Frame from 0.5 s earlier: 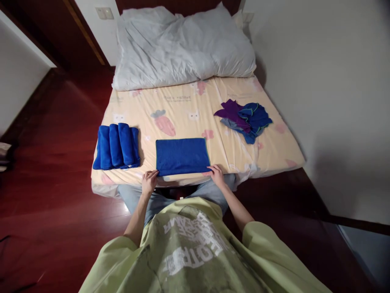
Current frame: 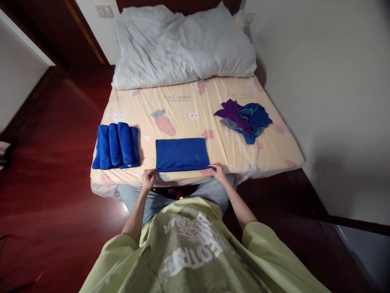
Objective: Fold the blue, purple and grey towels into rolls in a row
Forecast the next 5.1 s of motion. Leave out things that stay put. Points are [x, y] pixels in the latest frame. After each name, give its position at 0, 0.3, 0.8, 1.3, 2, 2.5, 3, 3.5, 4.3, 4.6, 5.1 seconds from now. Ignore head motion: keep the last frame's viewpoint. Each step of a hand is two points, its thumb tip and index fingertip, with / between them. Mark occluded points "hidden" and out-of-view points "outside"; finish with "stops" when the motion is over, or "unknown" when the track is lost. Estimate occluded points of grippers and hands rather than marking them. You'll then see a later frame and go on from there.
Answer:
left hand: [156, 172]/[157, 170] [156, 167]/[155, 167] [156, 164]/[156, 165] [157, 164]/[156, 165] [157, 171]/[159, 165] [157, 169]/[160, 163] [154, 173]/[158, 168] [155, 164]/[155, 163] [155, 162]/[154, 161] [156, 162]/[155, 161] [159, 168]/[162, 162]
right hand: [211, 169]/[208, 167] [209, 163]/[208, 164] [208, 160]/[209, 165] [208, 161]/[209, 165] [210, 167]/[205, 163] [210, 165]/[204, 160] [212, 170]/[205, 165] [209, 161]/[209, 165] [207, 160]/[208, 164] [207, 160]/[208, 164] [208, 164]/[203, 160]

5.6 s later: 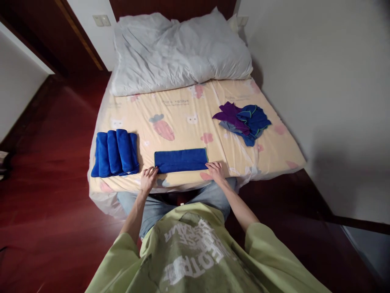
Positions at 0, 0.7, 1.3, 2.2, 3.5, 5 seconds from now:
blue towel with green trim: [181, 160] [180, 162] [180, 162] [180, 160] [181, 157] [141, 155]
left hand: [155, 176]/[160, 170] [154, 169]/[153, 166] [155, 167]/[154, 165] [157, 169]/[159, 164] [159, 166]/[161, 157] unknown
right hand: [209, 169]/[203, 165] [208, 163]/[207, 163] [206, 162]/[207, 162] [208, 164]/[204, 160] [204, 160]/[200, 154] [142, 177]/[141, 177]

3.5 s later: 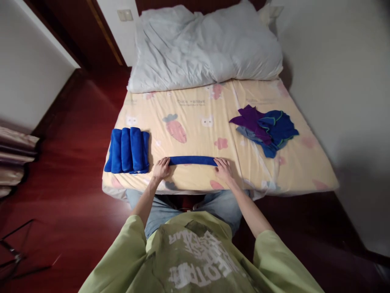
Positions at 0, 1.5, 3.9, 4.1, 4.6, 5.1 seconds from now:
blue towel with green trim: [192, 160] [151, 152] stops
blue towel with green trim: [279, 127] [279, 127] [313, 94] [330, 83] [207, 135] [196, 155]
right hand: [216, 167]/[213, 160] [151, 177]/[150, 177] [377, 59]/[381, 45] outside [251, 117]/[260, 69] [208, 149]/[212, 130]

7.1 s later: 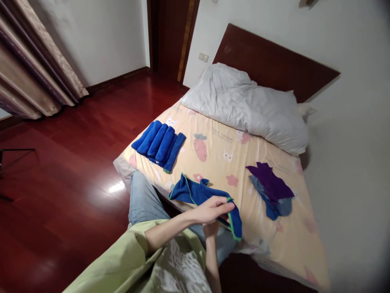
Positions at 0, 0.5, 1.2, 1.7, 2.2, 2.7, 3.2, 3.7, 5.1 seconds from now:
blue towel with green trim: [202, 195] [211, 192] [208, 192] [198, 190] [205, 190] [210, 192] [226, 198] [232, 199] [207, 184]
left hand: [236, 204]/[230, 214] [204, 171]/[207, 182] [181, 148]/[184, 153] [173, 145]/[168, 150] [183, 156]/[176, 150] [176, 147]/[172, 149] [187, 145]/[182, 146] [190, 147]/[188, 147] [193, 140]/[192, 139]

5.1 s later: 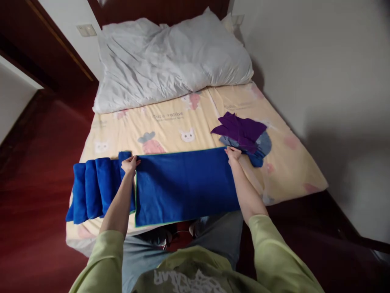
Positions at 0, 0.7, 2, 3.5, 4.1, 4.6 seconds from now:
blue towel with green trim: [186, 186] [181, 178] [183, 177] [186, 176] stops
left hand: [136, 156]/[136, 156] [139, 153]/[136, 150] [154, 159]/[149, 152] [141, 217]/[138, 208] [131, 207]/[134, 194] [148, 209]/[147, 197]
right hand: [226, 145]/[227, 147] [216, 143]/[222, 137] [208, 150]/[214, 143] [227, 197]/[232, 188] stops

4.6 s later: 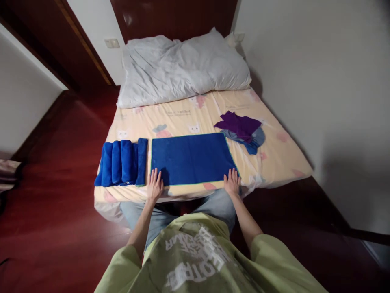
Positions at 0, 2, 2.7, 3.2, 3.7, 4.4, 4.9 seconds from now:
blue towel with green trim: [191, 159] [191, 160] [180, 149] [160, 117] [158, 111] [194, 155] [188, 134]
right hand: [226, 176]/[230, 170] [189, 133]/[188, 134] [202, 101]/[204, 102] [219, 77]/[224, 68] [230, 67]/[236, 59] [272, 133]/[270, 126] [233, 115]/[236, 115]

